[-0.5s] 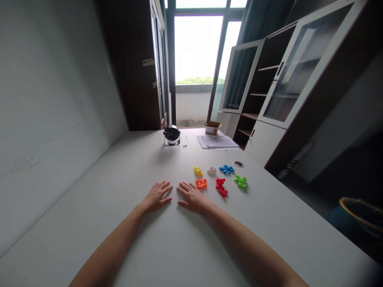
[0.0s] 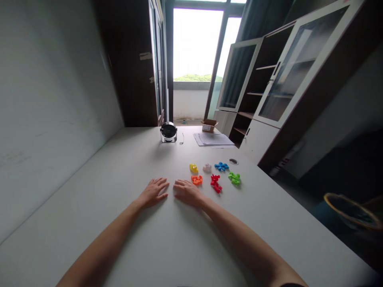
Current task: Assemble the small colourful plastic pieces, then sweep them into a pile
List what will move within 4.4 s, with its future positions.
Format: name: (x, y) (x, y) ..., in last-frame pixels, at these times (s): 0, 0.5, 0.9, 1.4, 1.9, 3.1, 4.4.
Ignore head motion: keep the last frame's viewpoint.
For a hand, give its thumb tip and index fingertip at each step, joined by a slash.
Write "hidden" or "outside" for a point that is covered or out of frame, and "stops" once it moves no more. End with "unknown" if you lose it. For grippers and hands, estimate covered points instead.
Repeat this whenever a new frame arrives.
orange plastic pieces: (197, 180) (197, 180) (201, 179) (204, 176) (204, 174) (202, 176) (159, 180)
red plastic pieces: (215, 183) (215, 183) (215, 178) (209, 171) (210, 170) (213, 174) (164, 172)
blue plastic pieces: (222, 167) (222, 167) (222, 167) (222, 167) (227, 167) (211, 168) (165, 165)
green plastic pieces: (235, 179) (235, 179) (235, 179) (235, 179) (235, 179) (222, 176) hidden
left hand: (168, 196)/(171, 185) (187, 203)/(195, 190) (205, 193)/(207, 177) (210, 180)/(207, 165) (209, 180)/(205, 163) (210, 166)/(206, 159) (164, 173)/(165, 165)
right hand: (176, 197)/(173, 188) (212, 188)/(211, 177) (214, 181)/(214, 170) (209, 174)/(208, 166) (214, 165)/(212, 162) (216, 181)/(219, 169) (165, 177)/(165, 165)

